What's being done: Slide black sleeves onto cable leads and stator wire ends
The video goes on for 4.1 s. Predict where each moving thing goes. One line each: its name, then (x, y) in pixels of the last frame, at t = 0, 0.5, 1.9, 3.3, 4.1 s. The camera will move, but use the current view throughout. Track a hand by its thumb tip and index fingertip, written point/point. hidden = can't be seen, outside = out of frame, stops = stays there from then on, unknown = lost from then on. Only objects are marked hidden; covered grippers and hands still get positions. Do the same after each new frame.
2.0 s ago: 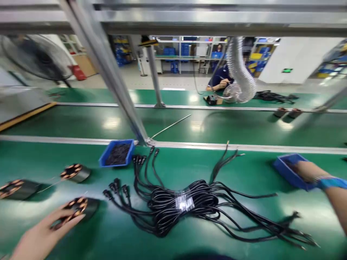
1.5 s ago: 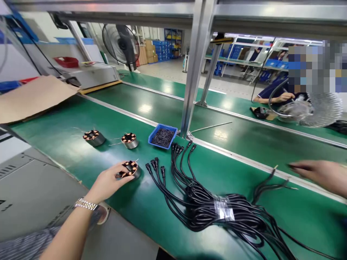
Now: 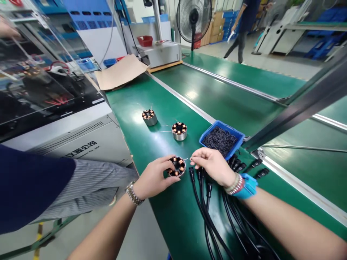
copper-wound stator: (179, 131) (179, 131) (179, 131) (219, 94) (265, 119)
copper-wound stator: (176, 168) (177, 167) (176, 167) (230, 103) (284, 135)
left hand: (180, 178)/(175, 174) (179, 178)/(175, 174) (179, 178)/(175, 174) (203, 104)/(200, 99) (153, 115)/(147, 118)
right hand: (194, 157)/(194, 158) (189, 156)/(190, 156) (186, 157)/(188, 167) (214, 144)/(210, 147) (220, 141)/(218, 144)

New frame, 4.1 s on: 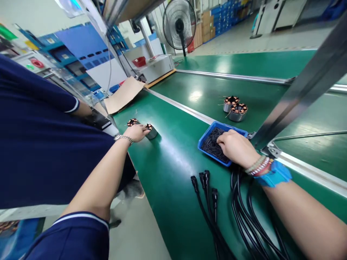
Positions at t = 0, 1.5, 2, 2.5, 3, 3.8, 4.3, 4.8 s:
copper-wound stator: (150, 131) (179, 177) (179, 178) (177, 173) (186, 132) stops
copper-wound stator: (133, 123) (133, 123) (133, 123) (133, 123) (133, 123) (142, 130) (167, 182) (176, 185)
left hand: (150, 130)/(146, 133) (185, 187)/(177, 180) (185, 186)/(180, 174) (183, 180)/(179, 164) (159, 122)/(152, 113) (135, 127)/(139, 130) (164, 184)/(167, 183) (177, 195)/(178, 188)
right hand: (220, 144)/(219, 148) (187, 161)/(188, 159) (184, 167)/(182, 161) (189, 175)/(178, 172) (223, 148)/(222, 150) (225, 142)/(225, 146) (195, 173)/(194, 178) (194, 175)/(194, 179)

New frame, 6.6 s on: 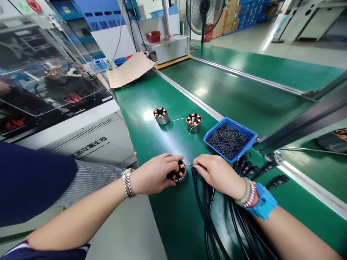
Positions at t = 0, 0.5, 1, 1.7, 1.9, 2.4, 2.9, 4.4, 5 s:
copper-wound stator: (194, 122) (194, 122) (194, 122) (194, 122) (194, 122) (194, 122) (199, 121) (254, 104) (277, 120)
copper-wound stator: (178, 171) (178, 171) (178, 171) (178, 170) (178, 168) (191, 130) (199, 129) (245, 100) (253, 111)
left hand: (175, 183)/(176, 177) (175, 183)/(176, 177) (176, 183)/(176, 177) (178, 182)/(178, 175) (178, 181)/(179, 170) (185, 138)/(191, 116) (189, 134)/(197, 118) (236, 108)/(235, 102) (165, 117)/(159, 114)
right hand: (195, 165)/(195, 170) (196, 165)/(196, 169) (193, 165)/(193, 170) (189, 166)/(186, 170) (188, 172)/(183, 173) (223, 141)/(216, 136) (244, 129)/(237, 124) (225, 139)/(222, 143) (231, 141)/(228, 146)

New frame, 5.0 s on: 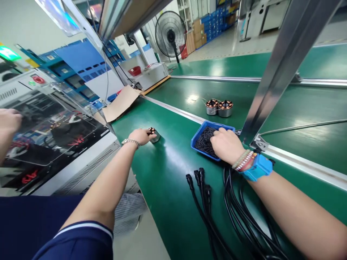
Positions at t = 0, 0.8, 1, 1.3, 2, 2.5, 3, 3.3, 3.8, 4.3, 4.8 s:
copper-wound stator: (153, 135) (171, 177) (175, 181) (174, 182) (174, 182) (174, 182) (174, 182) (174, 182) (172, 158) (177, 138) (177, 138)
copper-wound stator: hidden hidden hidden hidden hidden hidden (133, 141) (133, 141) (133, 141) (145, 138) (153, 174)
left hand: (155, 135)/(149, 134) (177, 184)/(175, 180) (181, 190)/(179, 183) (181, 190)/(179, 183) (180, 190)/(179, 183) (180, 190)/(179, 183) (180, 189)/(178, 183) (180, 189)/(179, 182) (177, 162)/(178, 157) (149, 130)/(147, 135) (167, 179)/(160, 177)
right hand: (213, 141)/(213, 146) (184, 166)/(184, 169) (182, 167)/(182, 168) (182, 168)/(182, 168) (182, 171)/(178, 171) (179, 171)/(182, 175) (180, 169)/(178, 172) (182, 173)/(179, 179) (198, 151)/(198, 154) (207, 143)/(208, 146) (185, 157)/(185, 159)

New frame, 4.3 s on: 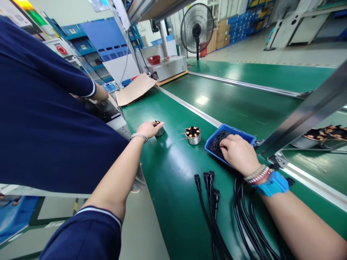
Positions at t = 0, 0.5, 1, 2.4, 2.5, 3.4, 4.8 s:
copper-wound stator: (158, 129) (171, 167) (178, 184) (177, 184) (178, 184) (178, 184) (184, 185)
left hand: (163, 122)/(159, 126) (177, 175)/(170, 171) (184, 198)/(179, 186) (185, 199)/(180, 186) (185, 199)/(181, 186) (183, 199)/(182, 185) (180, 175)/(184, 173)
right hand: (223, 147)/(222, 150) (203, 157)/(201, 159) (191, 169)/(191, 169) (189, 174)/(188, 178) (190, 176)/(189, 180) (190, 176)/(192, 182) (219, 154)/(210, 148)

